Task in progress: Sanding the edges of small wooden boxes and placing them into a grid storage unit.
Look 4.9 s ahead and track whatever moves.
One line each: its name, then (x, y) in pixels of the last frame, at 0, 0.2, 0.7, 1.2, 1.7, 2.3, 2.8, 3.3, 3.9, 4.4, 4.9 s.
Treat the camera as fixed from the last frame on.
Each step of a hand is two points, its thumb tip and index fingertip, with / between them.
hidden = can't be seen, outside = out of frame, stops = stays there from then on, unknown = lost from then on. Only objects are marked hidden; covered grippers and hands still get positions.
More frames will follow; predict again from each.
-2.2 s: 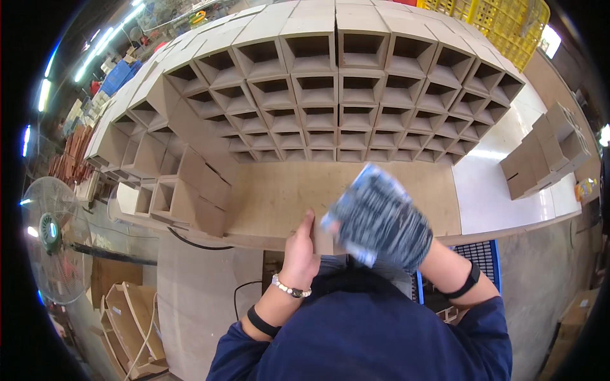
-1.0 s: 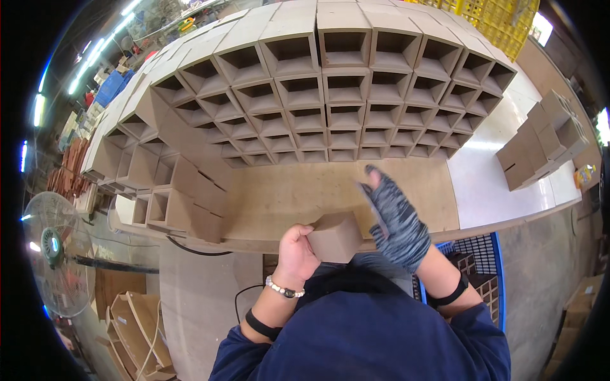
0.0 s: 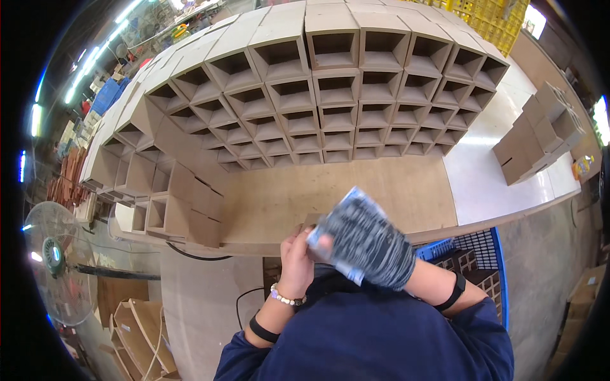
sandpaper sheet, maroon with blue-white back: (347, 233) (357, 209) (364, 200) (382, 189) (359, 200) hidden hidden (390, 195) (357, 238) (350, 232) (540, 128)
small open wooden box: (313, 244) (334, 247) (331, 240) (322, 209) (320, 206) (316, 222) (336, 240) (335, 243) (346, 210) (356, 202) (566, 117)
left hand: (308, 229)/(319, 224) (310, 232)/(323, 228) (304, 226)/(321, 218) (309, 233)/(312, 206) (313, 233)/(313, 206) (302, 226)/(320, 214) (306, 243)/(325, 223) (319, 255)/(323, 240) (317, 212)/(317, 200) (279, 210)/(280, 204) (276, 218)/(276, 211)
right hand: (342, 243)/(328, 222) (353, 217)/(342, 197) (367, 203)/(352, 188) (381, 201)/(369, 168) (362, 200)/(350, 177) unknown

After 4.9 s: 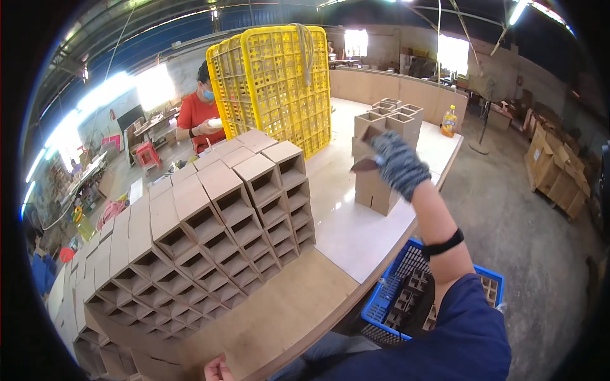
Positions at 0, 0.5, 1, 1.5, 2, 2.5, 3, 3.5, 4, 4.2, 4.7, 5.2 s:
sandpaper sheet, maroon with blue-white back: (366, 166) (381, 134) (378, 139) (335, 196) (317, 243) (363, 124) (372, 124) (375, 136) (295, 315) (302, 312) (453, 150) (407, 134)
small open wooden box: (376, 139) (392, 128) stops
left hand: (223, 363)/(220, 358) (232, 365)/(229, 361) (236, 365)/(235, 361) (234, 365)/(233, 362) (231, 366)/(224, 360) (233, 362)/(227, 356) (232, 363)/(226, 357) (231, 367)/(226, 362) (255, 355)/(249, 345) (276, 346)/(271, 333) (379, 174)/(382, 163) (399, 146)/(394, 120)
right hand: (373, 155)/(360, 142) (389, 121)/(383, 116) (389, 123)/(384, 119) (348, 193)/(340, 184) (336, 235)/(326, 232) (367, 131)/(371, 122) (370, 114)/(377, 123) (374, 144)/(378, 140) (296, 309)/(284, 300) (306, 313)/(291, 295) (449, 165)/(457, 143) (409, 136)/(411, 122)

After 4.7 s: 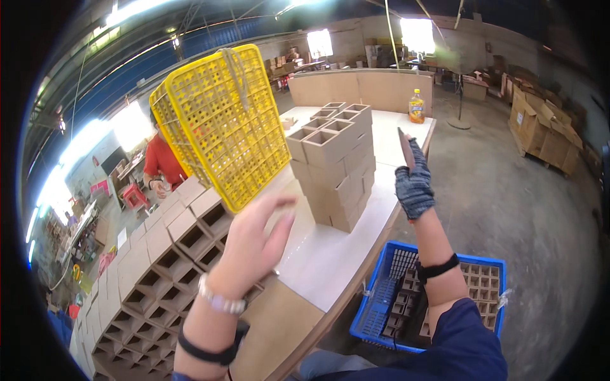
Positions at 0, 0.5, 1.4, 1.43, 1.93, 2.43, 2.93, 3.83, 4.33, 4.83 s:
sandpaper sheet, maroon with blue-white back: (406, 150) (352, 141) (357, 145) (353, 145) (347, 157) (371, 157) (379, 245) (339, 301) (274, 349) (273, 339)
left hand: (292, 215)/(296, 200) (343, 158)/(333, 129) (331, 153)/(330, 128) (330, 153)/(328, 128) (327, 143)/(327, 128) (330, 138)/(329, 124) (298, 136)/(294, 133) (234, 342)/(216, 313) unknown
right hand: (404, 168)/(409, 140) (355, 143)/(355, 126) (358, 142)/(359, 126) (353, 143)/(353, 126) (344, 147)/(341, 138) (374, 160)/(372, 143) (389, 260)/(375, 234) (343, 293)/(332, 290) (270, 340)/(265, 338) (272, 337)/(268, 333)

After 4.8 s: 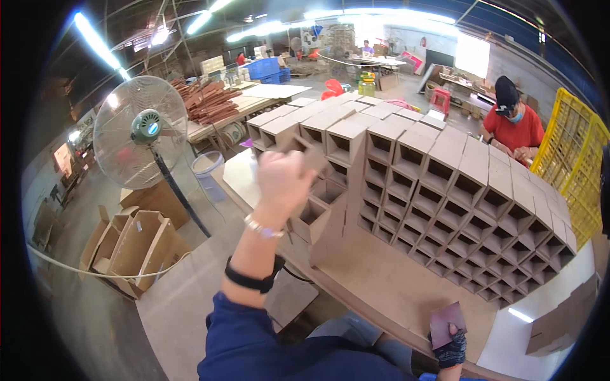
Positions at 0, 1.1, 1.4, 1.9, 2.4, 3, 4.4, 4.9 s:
sandpaper sheet, maroon with blue-white back: (446, 324) (443, 331) (463, 324) (446, 312) (432, 320) (440, 305) (420, 317) (455, 298)
small open wooden box: (307, 160) (362, 276) (409, 305) (415, 307) (416, 306) (415, 304) (407, 304) (413, 299)
left hand: (311, 173)/(296, 165) (370, 296)/(353, 292) (409, 320)/(401, 316) (411, 326)/(411, 316) (413, 328)/(413, 320) (413, 322)/(409, 318) (408, 329)/(409, 320) (410, 308)/(414, 302)
right hand: (453, 325)/(447, 315) (450, 335)/(449, 319) (449, 334)/(461, 319) (445, 307)/(450, 291) (432, 311)/(434, 295) (441, 303)/(443, 290) (416, 315)/(418, 299) (455, 312)/(461, 285)

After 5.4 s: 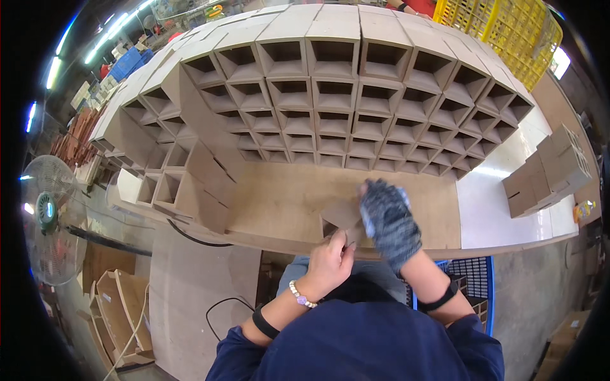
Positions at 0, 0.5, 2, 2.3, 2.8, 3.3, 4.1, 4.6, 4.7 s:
sandpaper sheet, maroon with blue-white back: (379, 205) (358, 235) (360, 235) (372, 221) (396, 189) (383, 202) (387, 206) (361, 227) (352, 231)
left hand: (355, 250)/(350, 236) (358, 248)/(350, 245) (351, 251)/(346, 247) (353, 251)/(348, 248) (340, 235)/(338, 227) (353, 247)/(348, 232) (357, 246)/(351, 237) (355, 250)/(350, 238) (355, 250)/(351, 240)
right hand: (366, 208)/(365, 194) (353, 243)/(338, 222) (346, 246)/(338, 226) (362, 220)/(359, 203) (395, 208)/(398, 173) (375, 203)/(375, 185) (379, 205)/(381, 187) (354, 231)/(349, 208) (349, 235)/(345, 217)

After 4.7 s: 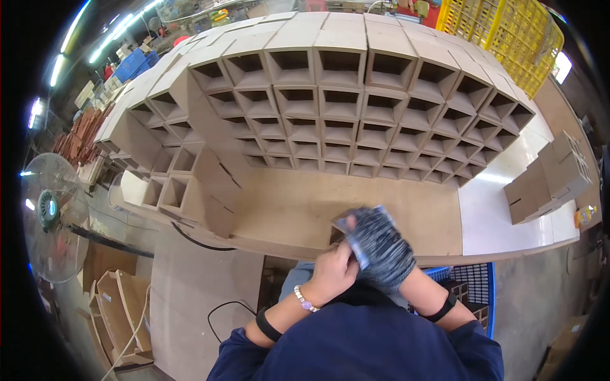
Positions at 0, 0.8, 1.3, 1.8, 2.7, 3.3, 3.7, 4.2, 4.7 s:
sandpaper sheet, maroon with blue-white back: (356, 236) (401, 196) (392, 207) (370, 238) (385, 222) (379, 230) (366, 243) (375, 235) (389, 214)
small open wooden box: (341, 231) (345, 228) (352, 229) (344, 228) (348, 248) (345, 250) (338, 244) (346, 252) (347, 243)
left hand: (359, 255)/(355, 245) (345, 240)/(346, 233) (358, 253)/(353, 238) (358, 258)/(356, 246) (327, 227)/(339, 230) (320, 223)/(339, 227) (316, 224)/(330, 223) (328, 233)/(340, 233) (324, 229)/(338, 226)
right hand: (353, 240)/(350, 223) (398, 214)/(401, 182) (380, 210)/(381, 192) (357, 239)/(350, 218) (373, 231)/(363, 215) (375, 228)/(366, 211) (364, 247)/(351, 225) (367, 235)/(354, 216) (392, 214)/(382, 195)

